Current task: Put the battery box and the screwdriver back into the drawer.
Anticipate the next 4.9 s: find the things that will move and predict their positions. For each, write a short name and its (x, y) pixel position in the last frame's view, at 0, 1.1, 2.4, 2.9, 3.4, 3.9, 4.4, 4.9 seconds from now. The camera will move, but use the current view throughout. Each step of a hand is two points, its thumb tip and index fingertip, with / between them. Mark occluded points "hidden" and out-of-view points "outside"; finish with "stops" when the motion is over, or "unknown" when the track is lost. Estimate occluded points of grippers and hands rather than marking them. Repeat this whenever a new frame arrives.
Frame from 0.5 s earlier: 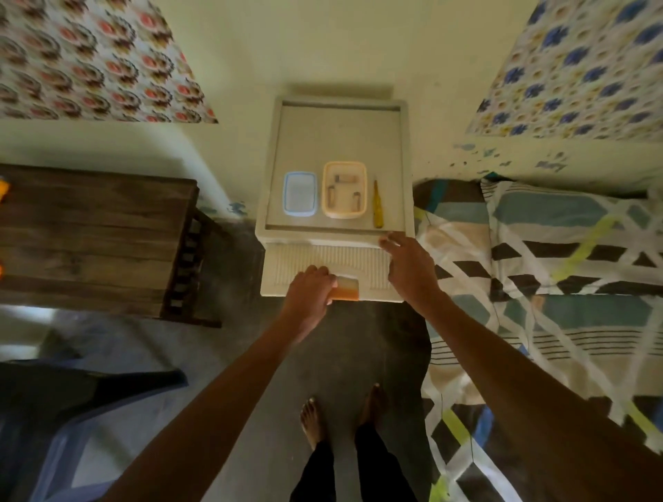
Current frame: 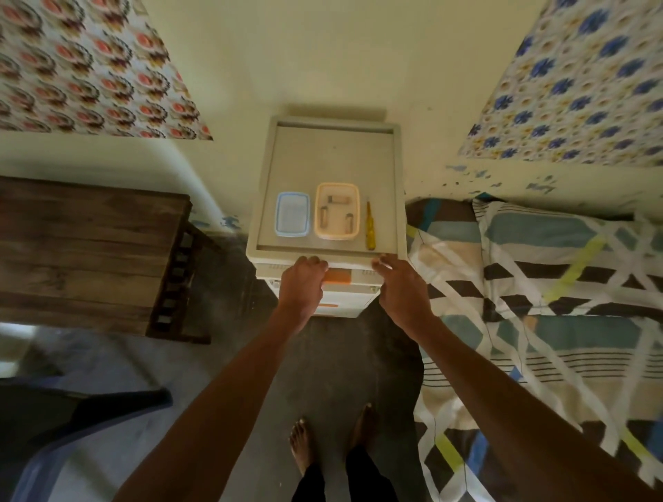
small blue plastic lid: (292, 214) (297, 212) (294, 299) (294, 266) hidden hidden hidden hidden
peach plastic box with batteries: (337, 211) (338, 211) (324, 310) (323, 274) (328, 276) (328, 276) (328, 276) hidden
yellow screwdriver: (370, 227) (369, 199) (354, 305) (348, 266) (347, 273) (345, 282) (343, 293) hidden
left hand: (318, 284)/(322, 272) (305, 205)/(281, 214) (289, 303)/(281, 296) (285, 268)/(285, 260) (307, 275)/(300, 262) (307, 287)/(303, 267) (318, 301)/(321, 282) (320, 285)/(327, 277)
right hand: (379, 288)/(375, 260) (373, 207)/(364, 216) (342, 304)/(345, 306) (341, 261)/(341, 266) (362, 276)/(360, 277) (355, 271)/(361, 272) (360, 280)/(360, 276) (359, 270)/(352, 259)

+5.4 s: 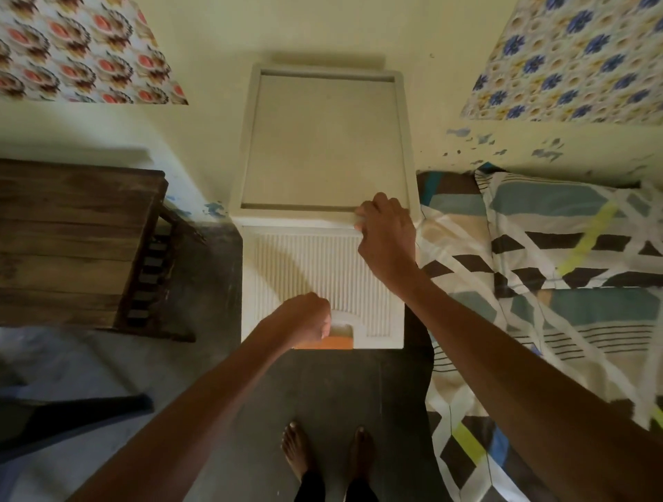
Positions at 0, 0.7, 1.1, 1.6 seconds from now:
white ribbed drawer flap with orange handle: (323, 289) (316, 248) (313, 247) (311, 243)
left hand: (315, 330)/(325, 330) (314, 277)/(317, 261) (315, 294)/(337, 260) (306, 287)/(313, 258)
right hand: (371, 230)/(363, 222) (364, 242)/(359, 210) (373, 226)/(361, 206) (369, 239)/(360, 205)

